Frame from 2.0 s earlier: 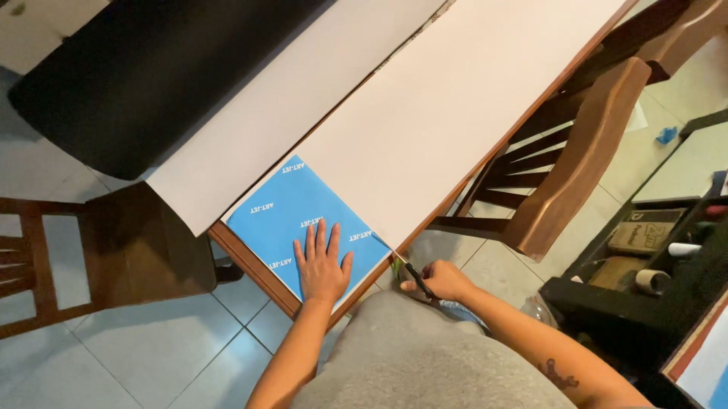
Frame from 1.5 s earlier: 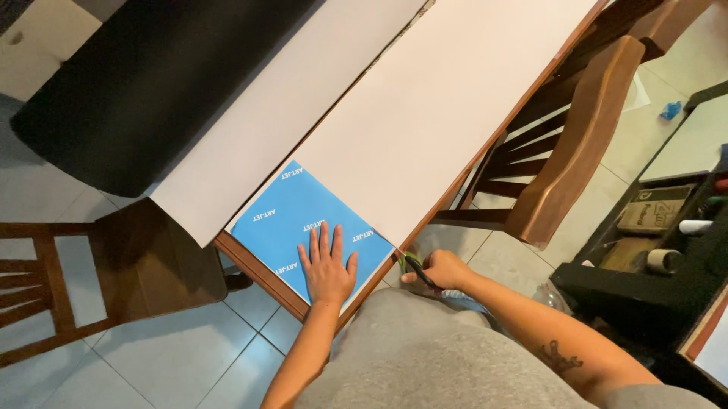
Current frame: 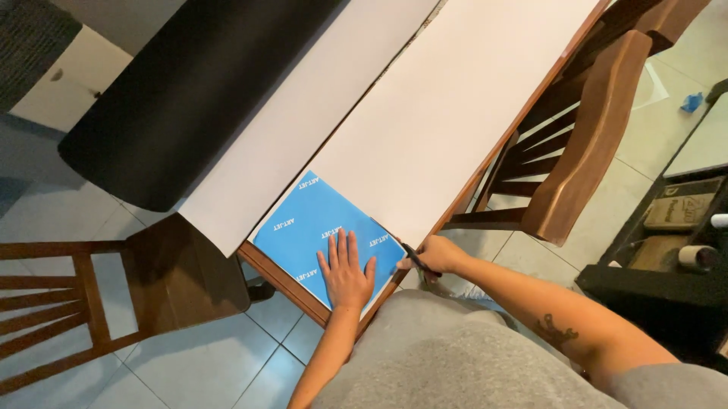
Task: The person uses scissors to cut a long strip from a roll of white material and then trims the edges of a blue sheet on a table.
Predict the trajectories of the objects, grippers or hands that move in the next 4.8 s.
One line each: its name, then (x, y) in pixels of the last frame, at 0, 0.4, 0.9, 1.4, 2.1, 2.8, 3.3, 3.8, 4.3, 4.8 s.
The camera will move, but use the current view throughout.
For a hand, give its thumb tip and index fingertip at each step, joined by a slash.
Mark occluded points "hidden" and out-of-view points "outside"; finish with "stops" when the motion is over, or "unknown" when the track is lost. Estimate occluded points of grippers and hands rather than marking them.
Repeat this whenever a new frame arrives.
black-handled scissors: (407, 250) (402, 244) (395, 239) (387, 232) (374, 224) (367, 219) (359, 212) (352, 205) (342, 199) (336, 194)
right hand: (399, 267)/(421, 271) (392, 265)/(421, 268) (390, 255)/(412, 263) (392, 247)/(402, 262) (379, 235)/(390, 245) (368, 228)/(381, 236) (357, 221)/(373, 230) (347, 214)/(366, 223) (341, 207)/(357, 215) (321, 208)/(352, 210)

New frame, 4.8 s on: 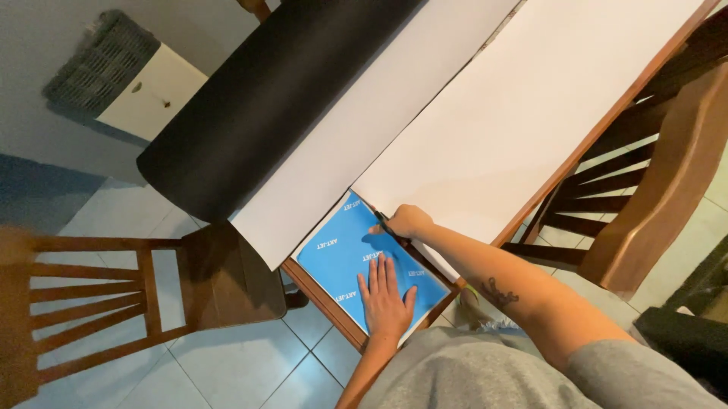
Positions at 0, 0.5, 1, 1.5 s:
black-handled scissors: (381, 218) (377, 213) (376, 212) (396, 222)
right hand: (366, 231)/(397, 235) (362, 227)/(389, 233) (360, 227)/(387, 230) (413, 241)/(415, 237)

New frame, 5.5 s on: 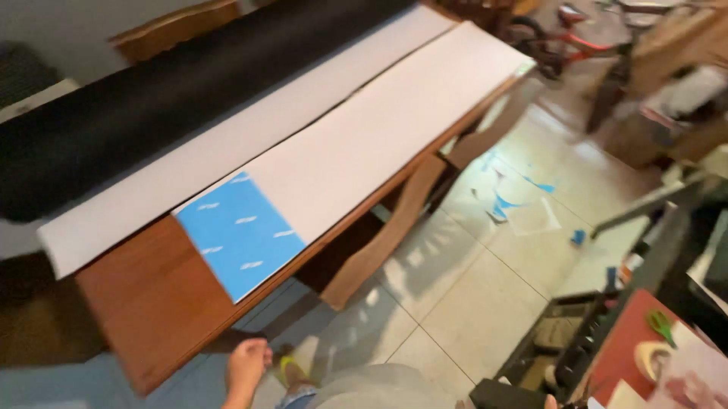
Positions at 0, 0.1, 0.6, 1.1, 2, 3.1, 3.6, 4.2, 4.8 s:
black-handled scissors: hidden (530, 366) (296, 269) (256, 277) (234, 251) (241, 246) (232, 246) (285, 318) (270, 316)
blue ART-JET sheet: (239, 235) (239, 235) (240, 235) (199, 271) (190, 277) (192, 278) (188, 278) (181, 273) (180, 272)
long white strip: (375, 136) (375, 136) (367, 142) (338, 154) (305, 177) (273, 179) (253, 177) (228, 161) (228, 161)
left hand: (261, 343)/(268, 346) (228, 323)/(227, 323) (215, 254)/(201, 263) (171, 297)/(167, 312) (169, 313)/(143, 295) (172, 313)/(146, 292) (174, 314)/(147, 293) (223, 281)/(214, 257) (222, 280)/(214, 255)
right hand: (553, 386)/(566, 388) (513, 353)/(528, 354) (287, 276)/(292, 269) (247, 289)/(255, 280) (241, 269)/(246, 257) (251, 265)/(254, 254) (237, 264)/(243, 255) (270, 334)/(290, 338) (256, 332)/(276, 340)

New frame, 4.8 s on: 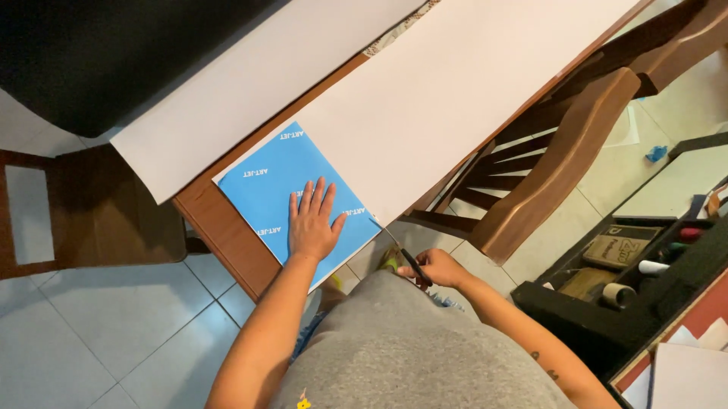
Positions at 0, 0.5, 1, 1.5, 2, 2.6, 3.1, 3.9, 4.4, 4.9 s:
black-handled scissors: (407, 257) (403, 254) (402, 254) (396, 248) (390, 242) (381, 233) (371, 220) (361, 208) (354, 201) (346, 191)
left hand: (346, 214)/(333, 184) (346, 214)/(333, 185) (345, 215)/(331, 185) (344, 216)/(324, 185) (343, 215)/(323, 185) (340, 214)/(321, 185) stops
right hand: (397, 274)/(414, 281) (392, 272)/(411, 279) (394, 272)/(414, 280) (387, 262)/(407, 275) (376, 254)/(400, 268) (367, 247)/(393, 258) (359, 238)/(383, 247) (353, 221)/(371, 237) (355, 213)/(365, 230) (345, 203)/(357, 213)

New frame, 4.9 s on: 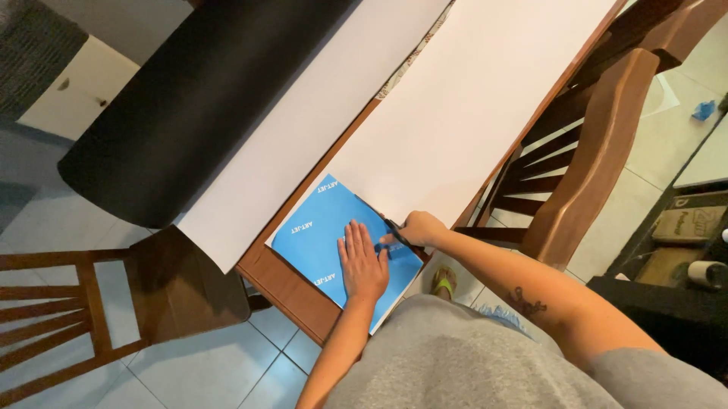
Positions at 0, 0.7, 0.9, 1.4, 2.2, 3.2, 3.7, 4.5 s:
black-handled scissors: (391, 225) (380, 216) (373, 210) (363, 204) (350, 194) (366, 208) (348, 228) (343, 237)
blue ART-JET sheet: (345, 247) (344, 246) (345, 246) (346, 246) (346, 245) (349, 257) (324, 268) (315, 275)
white cut rectangle: hidden hidden hidden hidden hidden (343, 255) (318, 271) (301, 276)
left hand: (384, 249)/(362, 225) (384, 249)/(362, 226) (384, 248)/(363, 229) (384, 248)/(362, 228) (384, 249)/(362, 227) (318, 279)/(297, 281) (286, 294)/(280, 291) (286, 298)/(264, 291)
right hand: (393, 237)/(406, 244) (382, 227)/(397, 234) (370, 221)/(388, 229) (358, 214)/(377, 220) (346, 204)/(364, 216) (379, 226)/(371, 219) (372, 237)/(362, 222) (356, 254)/(357, 241)

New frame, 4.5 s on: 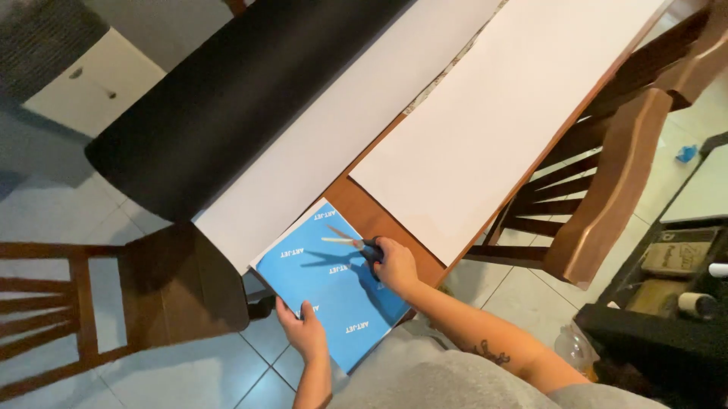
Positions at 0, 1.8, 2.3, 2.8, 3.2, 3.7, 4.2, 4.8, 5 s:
black-handled scissors: (362, 245) (614, 230) outside outside outside (521, 237) (399, 233) (416, 240) (415, 240)
blue ART-JET sheet: (332, 282) hidden hidden (410, 176) (386, 194) (350, 248) (351, 251) (363, 258) (361, 258)
long white strip: (495, 127) (495, 127) (525, 94) (546, 72) (516, 85) (481, 128) (469, 140) stops
white cut rectangle: (329, 279) (614, 212) outside outside outside hidden hidden hidden hidden
right hand: (374, 263)/(375, 250) (564, 241)/(575, 233) outside outside outside (507, 270)/(503, 252) (418, 252)/(417, 232) (429, 259)/(427, 253) (428, 260)/(425, 253)

